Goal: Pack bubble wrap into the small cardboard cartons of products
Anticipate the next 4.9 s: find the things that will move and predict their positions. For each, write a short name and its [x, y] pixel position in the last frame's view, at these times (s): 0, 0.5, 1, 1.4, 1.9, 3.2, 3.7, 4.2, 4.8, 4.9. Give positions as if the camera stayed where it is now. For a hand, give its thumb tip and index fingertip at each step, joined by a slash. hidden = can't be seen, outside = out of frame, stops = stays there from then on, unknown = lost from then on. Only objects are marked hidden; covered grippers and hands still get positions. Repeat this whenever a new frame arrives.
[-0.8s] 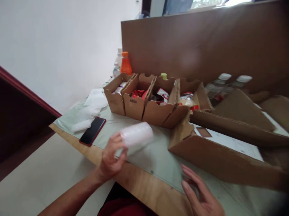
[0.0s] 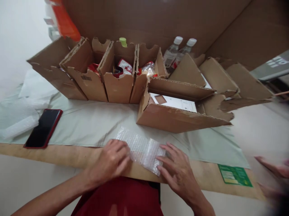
strip of bubble wrap: [141, 150] [143, 153] [150, 160] [126, 150] [125, 143] [124, 142] [124, 143] [124, 149] [122, 149] [118, 159]
left hand: [127, 157]/[130, 159] [122, 143]/[120, 140] [116, 143]/[113, 129] [116, 112]/[118, 100] [107, 191]/[122, 171] [117, 166]/[121, 157] [116, 163]/[122, 154] [117, 164]/[122, 156] [109, 160]/[104, 144] [115, 163]/[107, 144]
right hand: [160, 163]/[156, 159] [160, 167]/[160, 155] [193, 172]/[189, 167] [150, 185]/[147, 174] [139, 173]/[131, 173] [134, 166]/[128, 164] [134, 164]/[128, 161] [133, 162]/[128, 157] [134, 157]/[130, 151] [133, 163]/[127, 159]

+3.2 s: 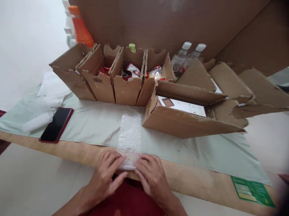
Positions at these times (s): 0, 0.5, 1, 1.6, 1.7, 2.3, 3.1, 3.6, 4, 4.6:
strip of bubble wrap: [129, 143] [129, 144] [129, 150] [128, 149] [123, 158] [139, 162] [254, 108] [232, 113] [217, 116] [221, 114]
left hand: [122, 166]/[127, 157] [121, 162]/[127, 154] [122, 164]/[127, 156] [115, 158]/[110, 143] [120, 162]/[112, 143] [135, 160]/[129, 144] [140, 146]/[138, 142] [143, 149]/[141, 148] [142, 149]/[141, 146] [164, 124]/[156, 109]
right hand: [139, 167]/[133, 165] [139, 166]/[133, 162] [138, 163]/[133, 158] [139, 158]/[135, 152] [138, 164]/[132, 159] [164, 164]/[157, 146] [284, 104]/[277, 105] [245, 101]/[250, 103] [225, 111]/[222, 115] [210, 133]/[212, 121]

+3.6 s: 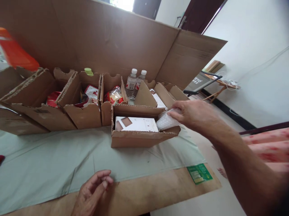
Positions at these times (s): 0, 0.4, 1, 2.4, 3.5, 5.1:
small cardboard carton with white box: [141, 127] [141, 127] [142, 129] [130, 149] [153, 136] [133, 91]
strip of bubble wrap: [167, 121] [160, 124] [161, 123] [151, 137] [164, 151] hidden
left hand: [109, 178]/[110, 174] [109, 177]/[109, 172] [124, 143]/[118, 128] [104, 182]/[96, 160] [149, 170]/[137, 143] [122, 165]/[127, 159]
right hand: [171, 112]/[173, 112] [163, 120]/[163, 123] [158, 141]/[159, 128] [148, 158]/[153, 135] [154, 162]/[153, 159] [119, 111]/[119, 98]

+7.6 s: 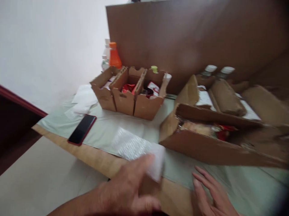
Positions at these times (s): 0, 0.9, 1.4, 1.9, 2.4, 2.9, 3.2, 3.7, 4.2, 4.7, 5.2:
strip of bubble wrap: [138, 152] [198, 204] [193, 196] [173, 171] [170, 171] [173, 183] [153, 184] [148, 166] [146, 154] [145, 153] [146, 156]
left hand: [152, 193]/[152, 156] [157, 169]/[156, 157] [149, 162]/[146, 152] [157, 169]/[166, 155] [150, 162]/[152, 150] [133, 147]/[133, 148] [147, 132]/[152, 124] [128, 211]/[146, 187] [137, 168]/[139, 151] [138, 170]/[141, 160] [137, 169]/[141, 162]
right hand: [197, 186]/[192, 178] outside outside [184, 181]/[178, 167] [243, 203]/[235, 190] [218, 209]/[212, 192] outside/[161, 198] [175, 208]/[155, 198] [155, 192]/[146, 183] [155, 180]/[151, 172] [153, 180]/[150, 169]

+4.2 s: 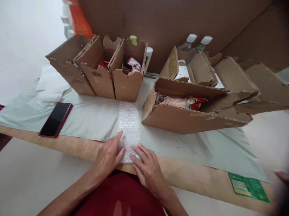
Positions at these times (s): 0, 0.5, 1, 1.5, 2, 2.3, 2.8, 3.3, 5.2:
small cardboard carton with snack bag: [190, 108] [190, 108] [190, 108] [190, 108] [190, 108] [190, 108] [190, 108] [190, 108] [181, 88]
strip of bubble wrap: [129, 133] [128, 132] [129, 134] [126, 140] [127, 140] [125, 152] [134, 163] [148, 164] hidden
left hand: [121, 146]/[122, 131] [122, 148]/[125, 139] [121, 148]/[124, 141] [119, 148]/[123, 140] [109, 151]/[108, 141] [123, 155]/[127, 148] [128, 160]/[132, 143] [139, 158]/[141, 161] [134, 104]/[135, 99]
right hand: [138, 163]/[130, 157] [137, 153]/[134, 147] [136, 153]/[133, 145] [134, 157]/[132, 145] [135, 148]/[133, 141] [134, 158]/[132, 156] [142, 165]/[141, 144] [157, 165]/[156, 164] [241, 136]/[229, 112]

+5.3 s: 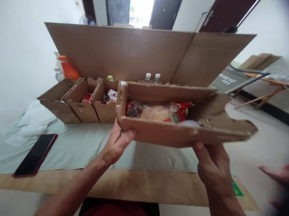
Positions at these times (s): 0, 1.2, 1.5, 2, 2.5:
small cardboard carton with snack bag: [174, 117] [139, 131] [141, 129] [130, 104] [130, 104]
left hand: [126, 127]/[128, 117] [129, 154]/[124, 134] [133, 158]/[124, 132] [122, 132]/[121, 131] [126, 131]/[128, 127]

